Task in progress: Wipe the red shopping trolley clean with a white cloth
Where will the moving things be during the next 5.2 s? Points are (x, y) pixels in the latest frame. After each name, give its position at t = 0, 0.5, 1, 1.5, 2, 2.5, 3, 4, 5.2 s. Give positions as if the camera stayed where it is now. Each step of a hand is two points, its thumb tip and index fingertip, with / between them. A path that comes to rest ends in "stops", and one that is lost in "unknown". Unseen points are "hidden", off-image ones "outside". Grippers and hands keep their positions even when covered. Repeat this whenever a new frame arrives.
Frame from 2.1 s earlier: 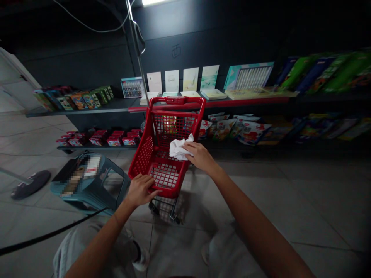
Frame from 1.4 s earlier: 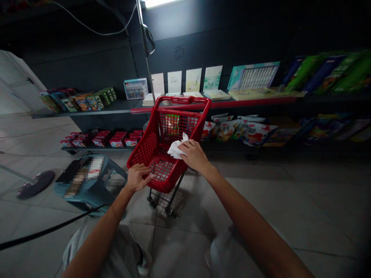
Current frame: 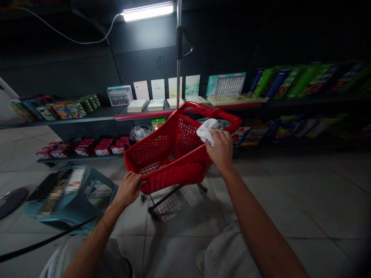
red shopping trolley: (179, 153) (181, 154) (177, 152) (178, 151) (177, 151) (177, 149) (174, 148) (174, 149) (174, 146)
white cloth: (207, 130) (167, 157) (188, 142) (169, 153) (187, 141) (193, 150) (172, 159) (187, 158) (210, 148)
left hand: (144, 182)/(144, 182) (144, 179)/(145, 180) (145, 176)/(144, 180) (145, 176)/(145, 179) (145, 175)/(144, 178) (146, 175)/(145, 178) (144, 175)/(144, 178) (145, 177)/(145, 180) (151, 174)/(148, 179)
right hand: (207, 140)/(206, 132) (169, 165)/(166, 157) (194, 153)/(186, 144) (174, 162)/(167, 154) (190, 153)/(186, 145) (188, 156)/(192, 149) (165, 166)/(169, 160) (183, 161)/(191, 150) (201, 150)/(208, 145)

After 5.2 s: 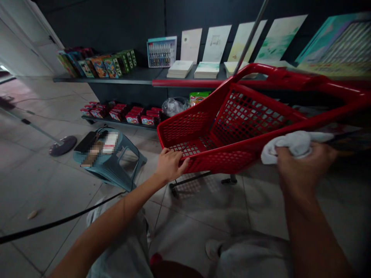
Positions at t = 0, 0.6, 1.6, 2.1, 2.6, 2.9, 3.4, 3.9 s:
white cloth: (293, 145) (229, 159) (219, 160) (262, 151) (243, 156) (211, 166) (252, 152) (209, 163)
right hand: (272, 145)/(290, 140) (219, 158)/(230, 153) (221, 162)/(223, 157) (256, 154)/(267, 151) (238, 154)/(245, 151) (209, 164)/(213, 160) (255, 151)/(264, 150) (206, 163)/(213, 159)

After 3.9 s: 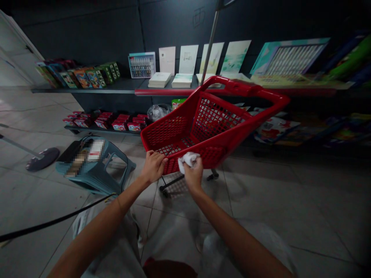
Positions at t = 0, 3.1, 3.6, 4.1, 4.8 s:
red shopping trolley: (200, 133) (193, 132) (190, 129) stops
white cloth: (187, 161) (151, 170) (198, 154) (223, 137) (200, 137)
left hand: (167, 159)/(165, 165) (149, 150)/(153, 148) (145, 148)/(149, 143) (163, 151)/(164, 138) (167, 151)/(165, 142)
right hand: (184, 161)/(190, 157) (150, 170)/(154, 168) (199, 153)/(201, 151) (220, 141)/(229, 130) (189, 146)/(183, 134)

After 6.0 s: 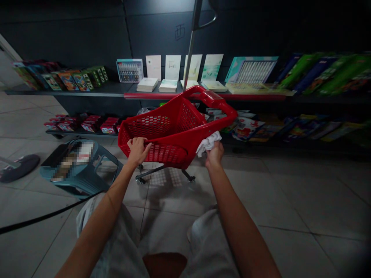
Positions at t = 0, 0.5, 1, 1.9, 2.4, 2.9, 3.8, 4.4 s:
red shopping trolley: (173, 134) (170, 135) (170, 134) (170, 133) (164, 131) (158, 132) (160, 137) (164, 137)
white cloth: (208, 143) (213, 132) (178, 141) (197, 149) hidden hidden (201, 128) (219, 122)
left hand: (150, 144)/(148, 142) (148, 145)/(145, 143) (148, 149)/(145, 143) (148, 151)/(146, 143) (145, 150)/(142, 142) (137, 151)/(136, 143) (137, 150)/(134, 147) (138, 145)/(138, 143)
right hand: (215, 140)/(213, 139) (212, 138)/(217, 131) (172, 151)/(165, 142) (196, 153)/(198, 150) unknown

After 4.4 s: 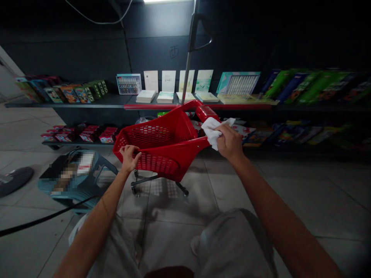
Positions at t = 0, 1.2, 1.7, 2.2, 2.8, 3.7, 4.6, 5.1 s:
red shopping trolley: (164, 144) hidden (168, 137) stops
white cloth: (214, 130) (174, 153) (193, 134) (221, 113) (179, 130) (204, 113) (222, 132) (176, 148)
right hand: (218, 137)/(213, 135) (180, 167)/(176, 159) (197, 145)/(194, 138) (218, 121)/(218, 114) (182, 135)/(181, 129) (205, 123)/(198, 113) (221, 136)/(227, 132) (172, 149)/(173, 146)

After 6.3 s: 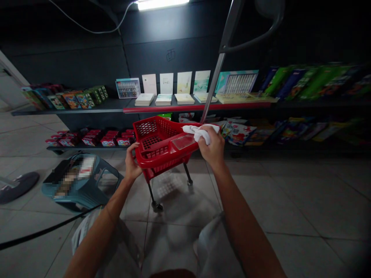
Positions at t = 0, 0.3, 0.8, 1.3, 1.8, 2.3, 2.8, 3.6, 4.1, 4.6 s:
red shopping trolley: (167, 145) (166, 145) (161, 148) (154, 149) (154, 149) (157, 151) (165, 151) (167, 147) stops
white cloth: (201, 133) (203, 132) (197, 134) (184, 140) (215, 121) (189, 133) (179, 138) (158, 140) (148, 121) (178, 145)
left hand: (150, 160)/(138, 147) (145, 163)/(134, 147) (134, 168)/(131, 149) (167, 148)/(160, 143) (147, 149)/(148, 144) (141, 149)/(145, 144) (131, 141)/(139, 137) (151, 162)/(144, 157) (144, 155)/(138, 151) (131, 149)/(126, 143)
right hand: (200, 138)/(197, 132) (203, 138)/(200, 132) (195, 137)/(194, 132) (180, 143)/(180, 137) (222, 127)/(228, 116) (197, 128)/(194, 122) (184, 136)/(183, 126) (160, 144)/(164, 133) (151, 123)/(154, 109) (182, 151)/(175, 142)

